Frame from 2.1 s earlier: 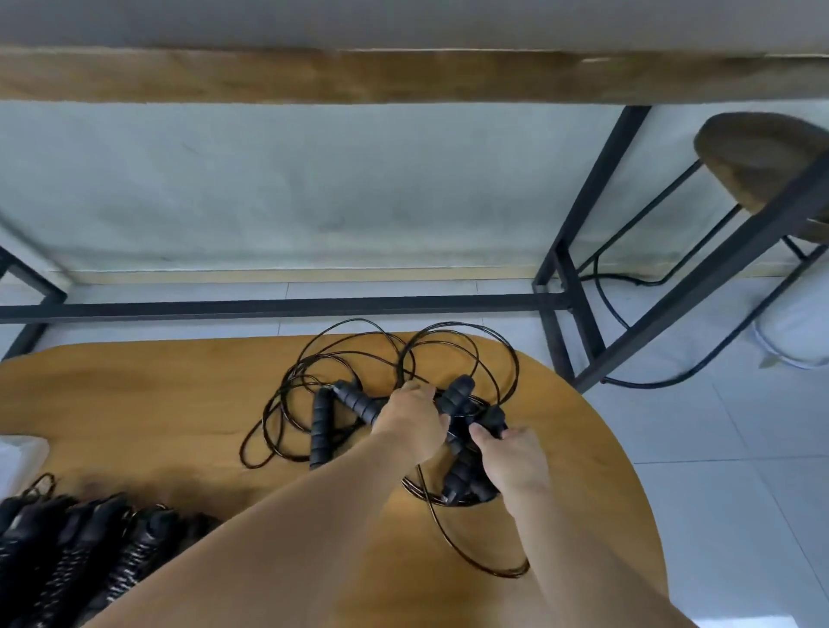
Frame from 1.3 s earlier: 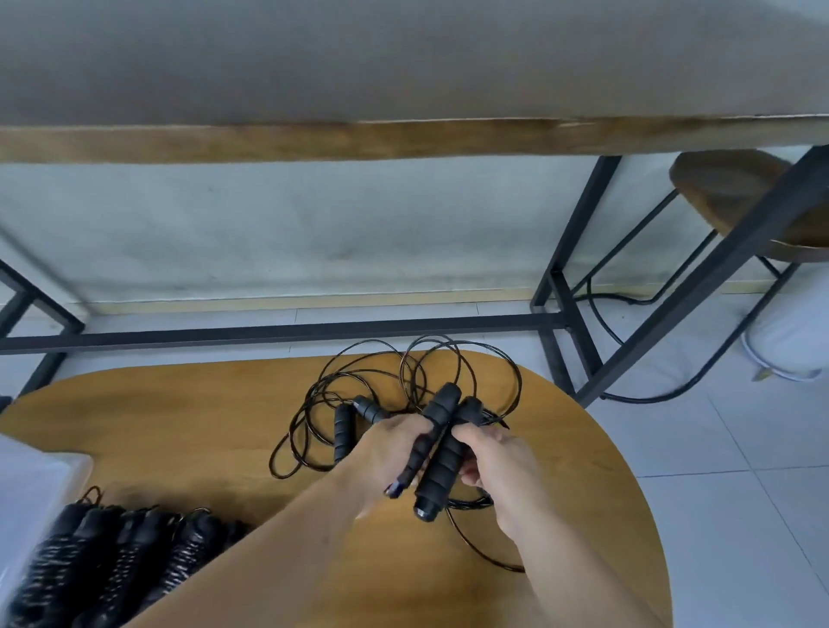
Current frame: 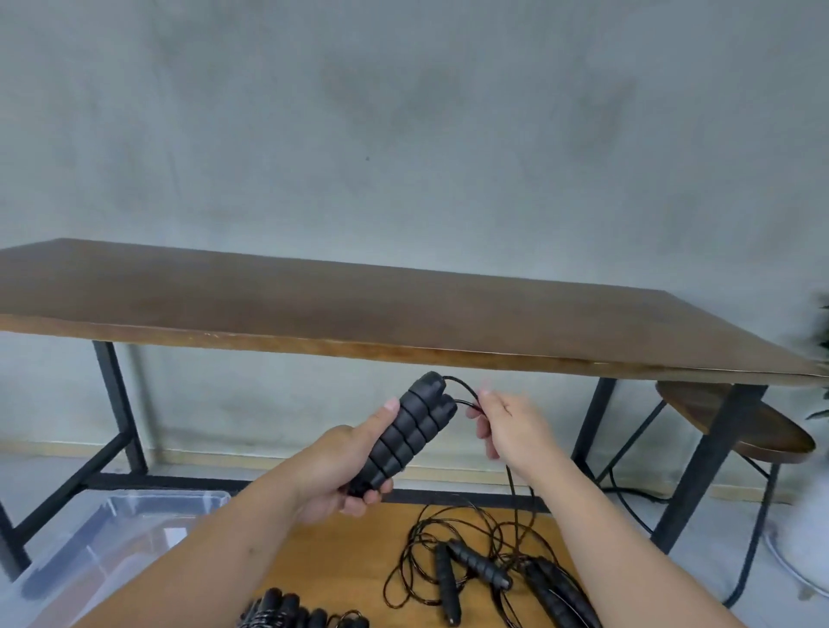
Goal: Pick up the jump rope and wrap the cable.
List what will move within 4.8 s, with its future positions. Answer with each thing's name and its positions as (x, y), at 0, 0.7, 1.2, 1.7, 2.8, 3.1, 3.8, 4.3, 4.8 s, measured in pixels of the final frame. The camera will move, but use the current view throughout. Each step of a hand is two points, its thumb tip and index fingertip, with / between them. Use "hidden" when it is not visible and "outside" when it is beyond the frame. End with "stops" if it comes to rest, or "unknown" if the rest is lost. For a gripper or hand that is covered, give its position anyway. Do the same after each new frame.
black jump rope with foam handles: (405, 434) (417, 428) (425, 425) (439, 435) (487, 460) (497, 462) (455, 439) (433, 453) (466, 481)
left hand: (399, 402)/(402, 462) (403, 400)/(433, 451) (417, 398)/(441, 435) (449, 434)/(445, 445) (502, 501)/(473, 458) (506, 504)/(473, 387) (442, 468)/(440, 416) (409, 473)/(408, 432) (439, 499)/(444, 440)
right hand: (487, 387)/(467, 417) (424, 448)/(417, 499) (421, 457)/(419, 510) (452, 497)/(471, 512) (459, 422)/(462, 418) (453, 439)/(459, 435) (444, 468)/(450, 500) (442, 481)/(456, 506) (452, 451)/(457, 447)

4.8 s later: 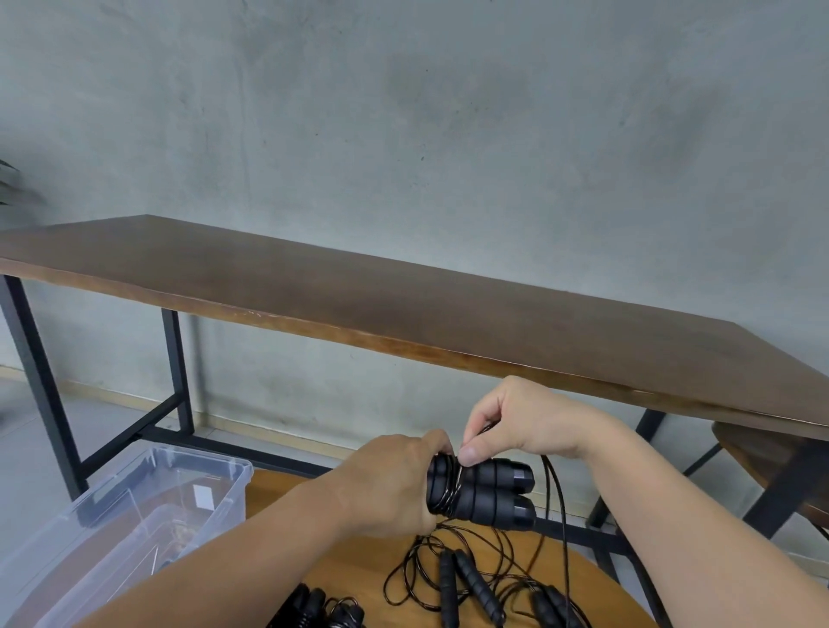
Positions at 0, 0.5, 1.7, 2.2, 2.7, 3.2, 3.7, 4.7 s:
black jump rope with foam handles: (466, 489) (480, 476) (447, 506) (464, 493) (455, 452) (439, 461) (455, 522) (436, 432)
left hand: (437, 503)/(451, 445) (457, 511)/(467, 451) (418, 499)/(440, 463) (433, 508)/(461, 482) (436, 482)/(455, 443) (414, 468)/(425, 433) (430, 508)/(449, 483) (417, 461)/(433, 426)
right hand: (454, 456)/(461, 454) (460, 427)/(460, 436) (443, 481)/(452, 493) (459, 448)/(462, 455) (459, 470)/(453, 473) (437, 499)/(448, 530) (446, 507)/(463, 500) (447, 470)/(421, 487)

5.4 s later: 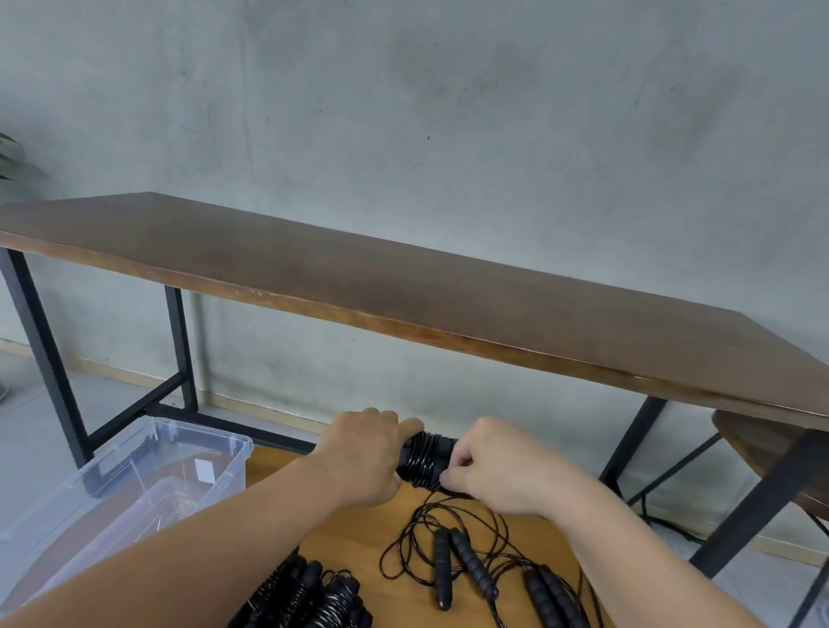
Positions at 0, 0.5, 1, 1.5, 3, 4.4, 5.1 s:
black jump rope with foam handles: (426, 461) (449, 484) (443, 495) (436, 522) (442, 533) (436, 533) (434, 544)
left hand: (401, 456)/(421, 417) (418, 480)/(443, 460) (413, 529)/(451, 487) (409, 562)/(437, 516) (411, 578)/(448, 541) (450, 552)/(433, 497) (460, 577)/(436, 548)
right hand: (436, 469)/(449, 491) (454, 463)/(463, 455) (457, 471)/(454, 476) (455, 547)/(437, 558) (457, 496)/(454, 510) (458, 568)/(470, 586) (449, 578)/(472, 605)

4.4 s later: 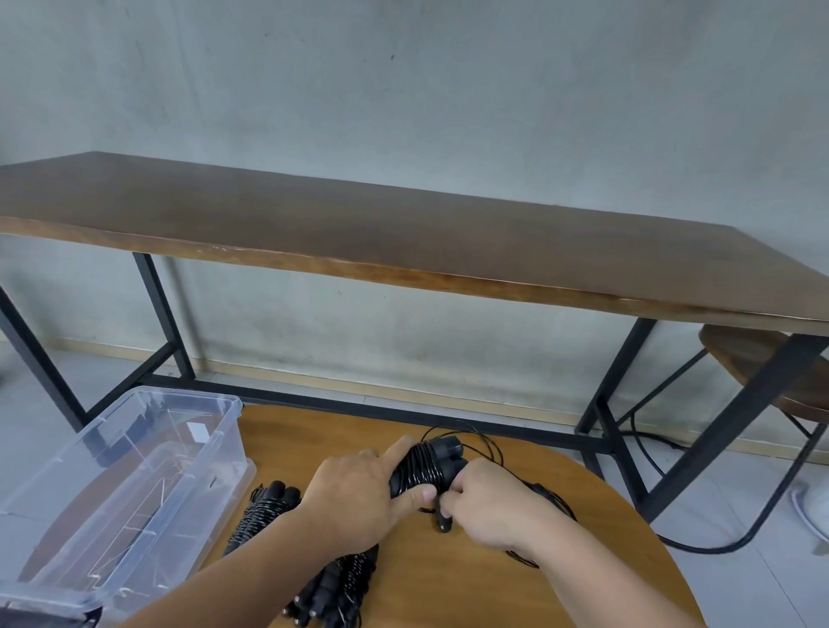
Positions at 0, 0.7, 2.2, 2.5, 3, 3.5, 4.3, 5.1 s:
black jump rope with foam handles: (422, 467) (421, 478) (460, 466) (456, 467) (452, 438) (445, 440) (461, 437) (471, 440)
left hand: (437, 484)/(419, 434) (447, 505)/(426, 481) (475, 469)/(469, 474) (479, 473)/(467, 465) (478, 451)/(450, 424) (480, 459)/(453, 428) (493, 440)/(461, 413) (489, 455)/(481, 408)
right hand: (446, 497)/(457, 512) (436, 507)/(459, 529) (429, 420)/(441, 431) (439, 424)/(439, 431) (486, 416)/(480, 418) (445, 456)/(434, 432) (470, 443)/(481, 422) (462, 439)/(464, 432)

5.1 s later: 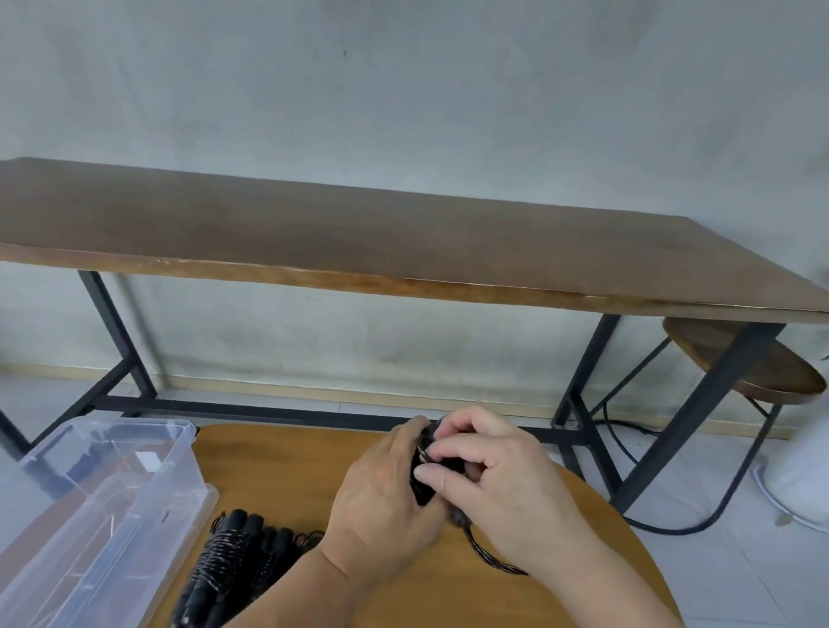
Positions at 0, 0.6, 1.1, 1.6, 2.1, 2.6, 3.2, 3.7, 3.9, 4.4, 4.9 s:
black jump rope with foam handles: (427, 466) (426, 460) (438, 453) (462, 469) (474, 490) (472, 474) (465, 491) (475, 512) (472, 521) (459, 501) (440, 480)
left hand: (447, 481)/(440, 427) (460, 471)/(435, 421) (453, 454)/(444, 431) (483, 470)/(457, 432) (503, 498)/(469, 460) (498, 479)/(463, 448) (491, 507)/(460, 469) (495, 529)/(468, 494) (498, 537)/(471, 498) (481, 513)/(462, 473) (463, 501)/(438, 462)
right hand: (416, 468)/(418, 459) (441, 433)/(431, 426) (441, 453)/(443, 425) (476, 479)/(484, 492) (482, 493)/(467, 499) (489, 475)/(475, 463) (478, 488)/(457, 477) (484, 511)/(466, 508) (479, 525)/(464, 520) (467, 504)/(440, 474) (456, 503)/(430, 479)

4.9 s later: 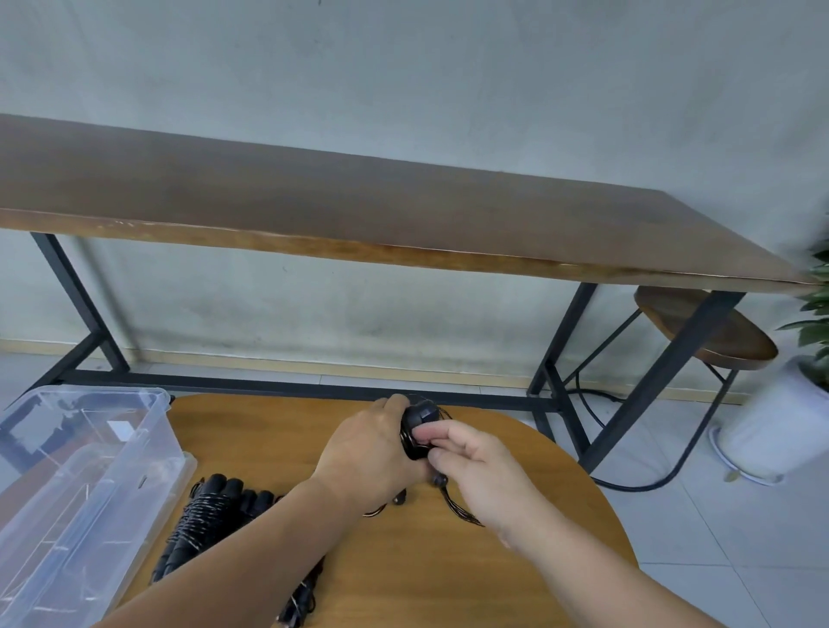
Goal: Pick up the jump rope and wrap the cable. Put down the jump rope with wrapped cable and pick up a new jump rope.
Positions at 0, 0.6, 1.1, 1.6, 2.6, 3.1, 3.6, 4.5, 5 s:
black jump rope with foam handles: (416, 434) (396, 444) (407, 455) (420, 463) (287, 520) (265, 539) (267, 539) (254, 538) (254, 538)
black jump rope with foam handles: (414, 484) (414, 484) (414, 484) (414, 484) (414, 484) (414, 484) (414, 484) (402, 454) (402, 462)
left hand: (438, 453)/(415, 418) (422, 400)/(406, 400) (405, 405)/(415, 406) (426, 415)/(423, 407) (276, 479)/(278, 471) (239, 518)/(245, 507) (251, 494)/(259, 493) (398, 455)/(383, 458) (399, 453)/(395, 458)
right hand: (431, 454)/(406, 432) (435, 406)/(420, 427) (434, 408)/(429, 430) (434, 433)/(430, 436) (301, 492)/(298, 496) (276, 509)/(273, 511) (290, 508)/(285, 510) (417, 431)/(417, 435) (414, 451)/(421, 459)

